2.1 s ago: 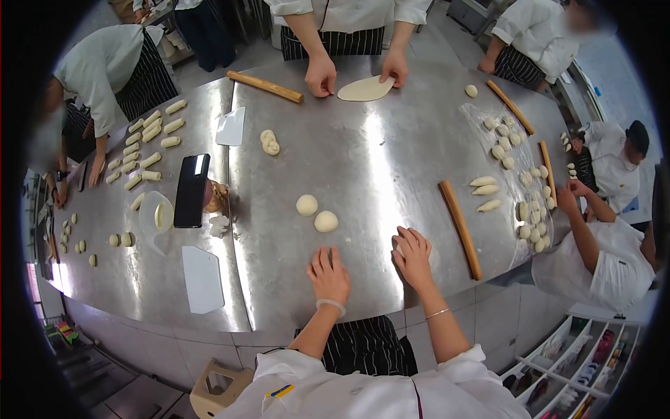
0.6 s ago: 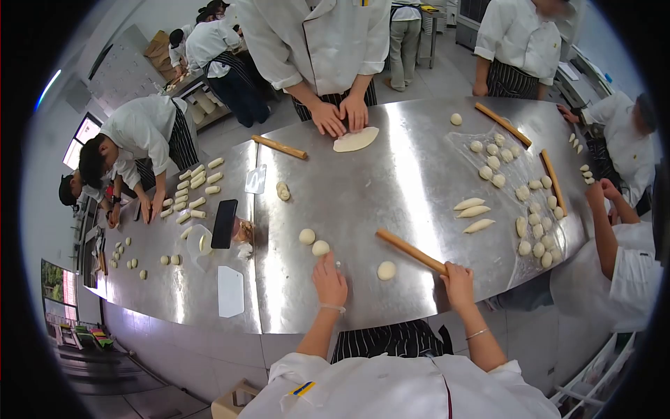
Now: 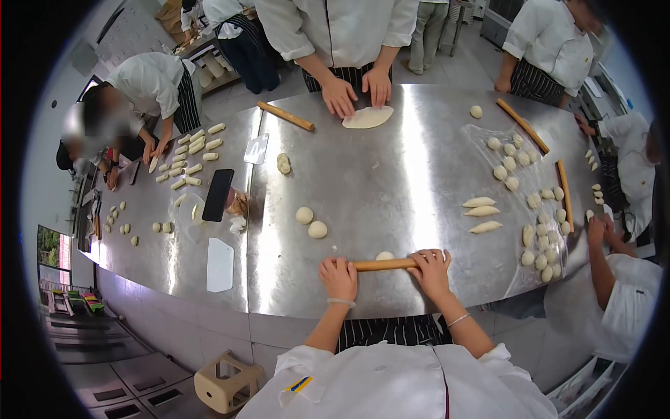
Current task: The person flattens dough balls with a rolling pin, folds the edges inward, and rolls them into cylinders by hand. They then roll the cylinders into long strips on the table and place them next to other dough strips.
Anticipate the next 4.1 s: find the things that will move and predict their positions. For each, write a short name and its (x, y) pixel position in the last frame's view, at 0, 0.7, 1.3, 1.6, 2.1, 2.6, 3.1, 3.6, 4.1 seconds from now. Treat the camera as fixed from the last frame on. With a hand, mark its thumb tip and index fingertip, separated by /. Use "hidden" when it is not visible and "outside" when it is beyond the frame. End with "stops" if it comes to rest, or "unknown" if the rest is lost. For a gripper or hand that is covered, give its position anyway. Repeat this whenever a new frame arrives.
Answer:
wooden rolling pin: (384, 265) (391, 261) (382, 239) (377, 218) (383, 218) (385, 254) (381, 219) (378, 198) (446, 243)
piece of white dough: (385, 259) (385, 259) (385, 259) (385, 259) (385, 259) (385, 259) (385, 259) (385, 259) (389, 245)
left hand: (351, 265)/(346, 263) (359, 254)/(352, 230) (357, 227)/(353, 201) (357, 188)/(351, 169) (353, 224)/(361, 213) (357, 253)/(350, 233) (357, 194)/(351, 173) (366, 208)/(368, 201) (381, 223)/(378, 213)
right hand: (413, 267)/(415, 255) (424, 255)/(436, 235) (423, 225)/(428, 200) (416, 175)/(418, 162) (420, 221)/(419, 208) (419, 257)/(424, 239) (408, 199)/(417, 178) (408, 200)/(410, 189) (463, 272)/(471, 261)

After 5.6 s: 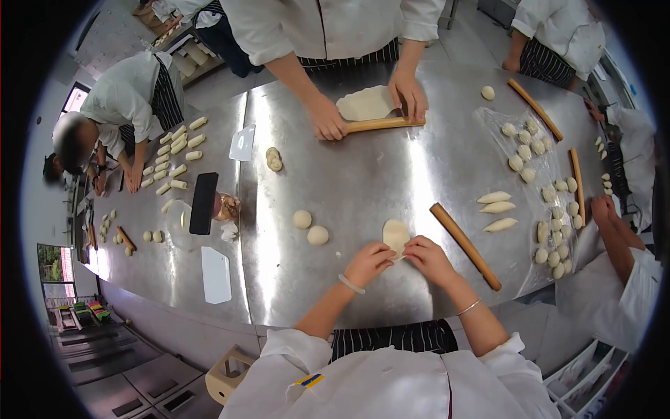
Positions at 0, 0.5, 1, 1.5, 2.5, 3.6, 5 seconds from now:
piece of white dough: (396, 240) (397, 247) (396, 250) (396, 249) (396, 245) (400, 266) (393, 266)
left hand: (389, 264)/(391, 254) (386, 271)/(394, 263) (373, 287)/(383, 274) (394, 291)/(397, 272) (391, 267)/(396, 251) (387, 279)/(391, 260) (375, 277)/(381, 258)
right hand: (408, 258)/(406, 254) (413, 267)/(410, 264) (417, 280)/(412, 271) (406, 283)/(401, 271) (407, 258)/(402, 248) (410, 271)/(407, 253) (417, 263)/(412, 249)

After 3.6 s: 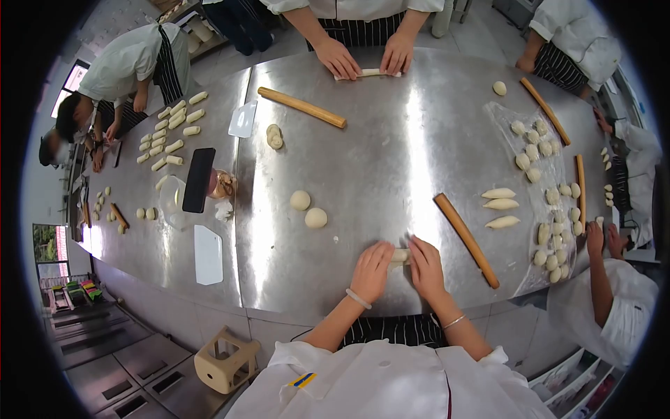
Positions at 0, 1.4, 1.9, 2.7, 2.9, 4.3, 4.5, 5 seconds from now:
left hand: (386, 268)/(391, 249) (374, 266)/(381, 246) (395, 270)/(383, 243) (391, 271)/(373, 236) (390, 265)/(380, 233) (391, 272)/(384, 236) (394, 273)/(383, 240) (393, 277)/(378, 239)
right hand: (410, 262)/(408, 243) (418, 254)/(413, 240) (382, 272)/(401, 238) (401, 263)/(421, 231) (394, 263)/(407, 232) (390, 270)/(409, 237) (387, 272)/(411, 242) (386, 277)/(411, 245)

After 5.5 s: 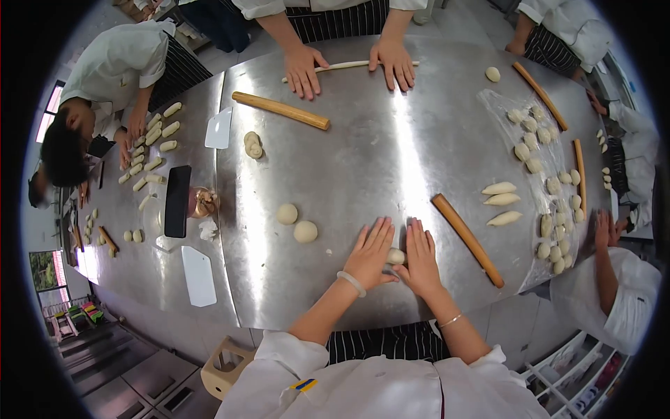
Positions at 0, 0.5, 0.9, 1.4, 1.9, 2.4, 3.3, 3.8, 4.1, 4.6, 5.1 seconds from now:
piece of white dough: (395, 257) (391, 269) (391, 268) (393, 270) (394, 281) (393, 276) (397, 283) (393, 282) (393, 279) (424, 282) (514, 243)
left hand: (394, 278)/(389, 228) (393, 288)/(373, 251) (397, 286)/(373, 241) (391, 294)/(393, 258) (392, 314)/(385, 273) (378, 296)/(371, 259) (400, 299)/(389, 267) (392, 300)/(370, 261) (380, 297)/(375, 262) (414, 291)/(417, 271) (500, 251)/(507, 242)
right hand: (390, 274)/(411, 232) (389, 297)/(411, 262) (384, 287)/(410, 251) (385, 289)/(400, 253) (385, 311)/(403, 274) (412, 292)/(422, 262) (402, 297)/(409, 266) (393, 300)/(417, 262) (411, 295)/(421, 259) (435, 291)/(436, 273) (518, 249)/(521, 236)

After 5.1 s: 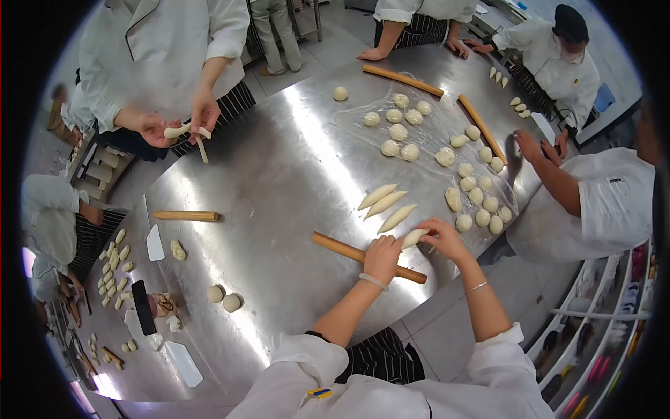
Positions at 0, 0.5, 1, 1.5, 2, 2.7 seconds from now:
wooden rolling pin: (368, 259) (368, 259) (368, 259) (357, 258) (358, 293) (357, 293)
round dough ball: (232, 303) (232, 303) (232, 303) (233, 301) (232, 299) (291, 304)
left hand: (398, 252)/(401, 240) (311, 313)/(318, 304) (271, 377)/(268, 370) (243, 312)/(229, 300) (238, 303)/(230, 295) (300, 311)/(294, 300)
right hand: (420, 240)/(417, 227) (441, 243)/(439, 239) (409, 244)/(423, 222) (384, 283)/(389, 274) (370, 320)/(379, 311) (369, 318)/(378, 311)

